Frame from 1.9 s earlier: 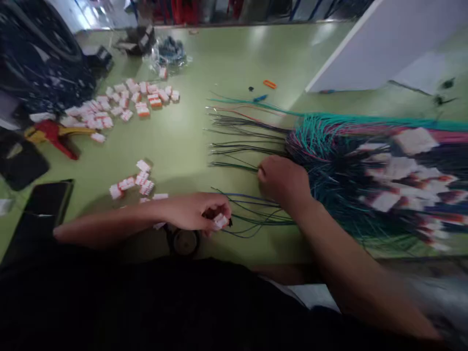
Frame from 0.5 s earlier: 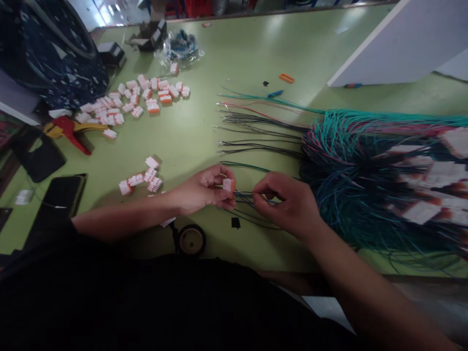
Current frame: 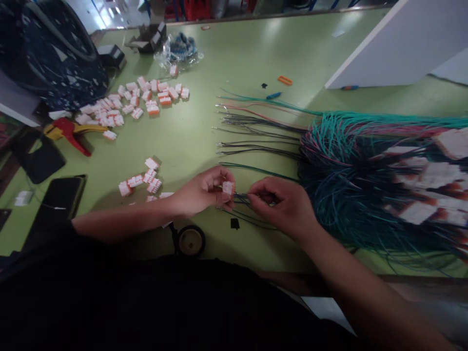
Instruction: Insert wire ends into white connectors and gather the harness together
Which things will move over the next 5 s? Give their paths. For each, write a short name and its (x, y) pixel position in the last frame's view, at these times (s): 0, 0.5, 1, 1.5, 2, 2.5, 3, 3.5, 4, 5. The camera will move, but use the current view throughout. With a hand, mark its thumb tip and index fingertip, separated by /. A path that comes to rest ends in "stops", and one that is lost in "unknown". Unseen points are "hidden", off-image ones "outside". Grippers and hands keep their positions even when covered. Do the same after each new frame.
black wire: hidden hidden hidden (274, 153) (247, 173) (247, 185) (247, 185) (243, 185) (244, 185) (272, 199)
left hand: (237, 197)/(231, 185) (237, 203)/(232, 191) (237, 204)/(233, 193) (236, 203)/(231, 193) (231, 189)/(229, 176) (230, 189)/(229, 175) (232, 186)/(230, 177) (235, 188)/(233, 182) stops
right hand: (251, 193)/(249, 200) (244, 200)/(242, 206) (254, 178)/(253, 186) (280, 151)/(276, 153) (245, 175)/(242, 176) (250, 184)/(248, 193) (246, 184)/(248, 192) (241, 185)/(240, 193) (244, 185)/(244, 192) (274, 138)/(272, 138)

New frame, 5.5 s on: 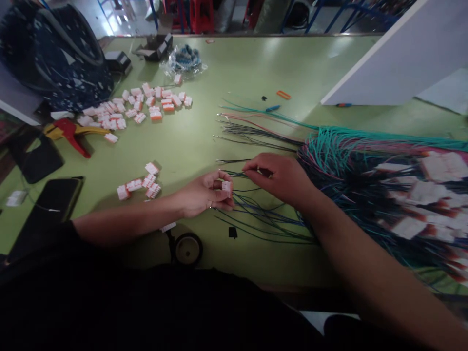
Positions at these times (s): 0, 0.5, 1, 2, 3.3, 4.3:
black wire: (246, 171) (247, 177) (247, 184) (248, 185) (246, 186) (249, 183)
right hand: (247, 170)/(242, 173) (249, 178)/(245, 182) (249, 187)/(248, 191) (249, 187)/(249, 191) (246, 188)/(247, 192) (248, 185)/(249, 188)

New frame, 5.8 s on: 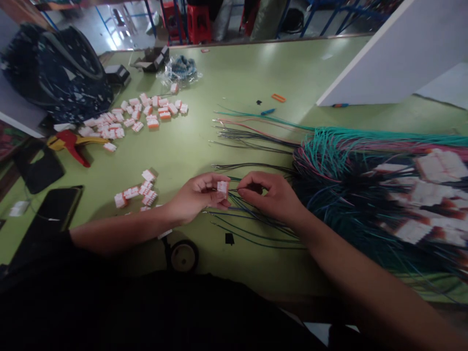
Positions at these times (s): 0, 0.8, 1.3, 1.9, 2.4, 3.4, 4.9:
black wire: hidden hidden hidden (262, 138) (254, 134) (252, 132) (241, 184)
left hand: (228, 196)/(229, 181) (229, 198)/(230, 187) (229, 200)/(231, 191) (229, 197)/(224, 190) (228, 197)/(226, 190) (228, 198)/(226, 191) (226, 196)/(227, 184)
right hand: (239, 190)/(240, 194) (230, 191)/(230, 198) (231, 192)/(232, 200) (269, 142)/(265, 144) (256, 140)/(256, 139) (256, 133)/(253, 132) (243, 186)/(240, 190)

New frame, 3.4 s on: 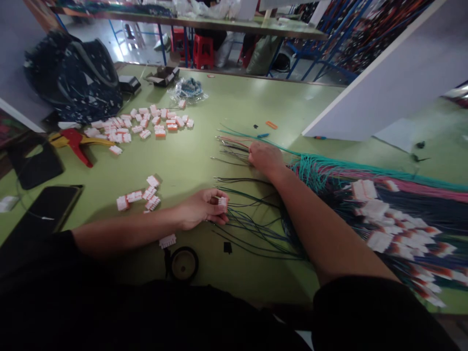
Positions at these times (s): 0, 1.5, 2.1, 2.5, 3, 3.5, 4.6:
black wire: (249, 151) (241, 197) (241, 200) (240, 199) (239, 199) (236, 202) hidden
pink wire: hidden hidden hidden hidden hidden (261, 151) (274, 151)
right hand: (253, 153)/(250, 151) (243, 199)/(239, 202) (242, 200)/(241, 206) (240, 199)/(240, 206) (239, 199)/(240, 207) (236, 200)/(236, 208) (275, 159)/(275, 159)

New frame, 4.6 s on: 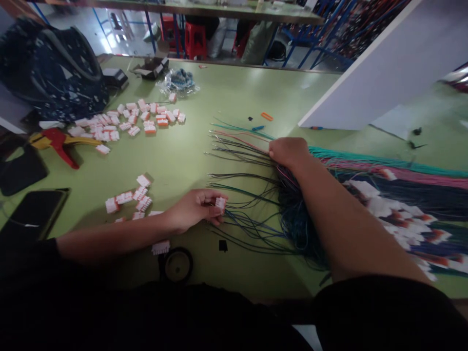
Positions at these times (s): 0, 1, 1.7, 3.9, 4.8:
pink wire: (269, 143) (237, 186) (235, 193) (269, 173) (269, 173)
teal wire: hidden hidden (263, 136) (264, 127) (274, 119)
left hand: (225, 211)/(228, 201) (223, 203)/(223, 193) (223, 203)/(225, 191) (225, 212)/(233, 201) (225, 211)/(231, 203)
right hand: (271, 152)/(271, 152) (236, 187)/(233, 189) (234, 192)/(232, 197) (264, 126)/(260, 126) (273, 109)/(267, 110)

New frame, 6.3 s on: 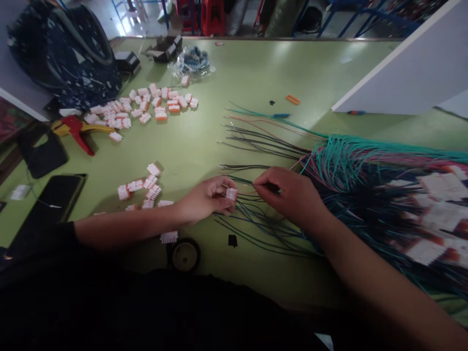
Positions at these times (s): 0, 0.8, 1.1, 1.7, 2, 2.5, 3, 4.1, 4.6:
white connector: (231, 195) (232, 197) (232, 198) (231, 196) (232, 197) (231, 196) (231, 197) (232, 199) (239, 189)
teal wire: (254, 184) (255, 186) (255, 187) (251, 190) (251, 190) (251, 192) (250, 193) (244, 194) hidden
left hand: (236, 201)/(234, 192) (235, 204)/(234, 195) (235, 204)/(234, 196) (235, 204)/(234, 195) (235, 203)/(233, 194) (234, 204)/(233, 194) (233, 203)/(234, 194) (234, 205)/(237, 196) (240, 197)/(246, 186)
right hand: (258, 183)/(257, 192) (257, 186)/(254, 194) (259, 187)/(256, 194) (254, 189)/(253, 196) (254, 190)/(251, 197) (253, 191)/(252, 198) (252, 192)/(252, 199) (243, 193)/(242, 200) (251, 201)/(252, 197)

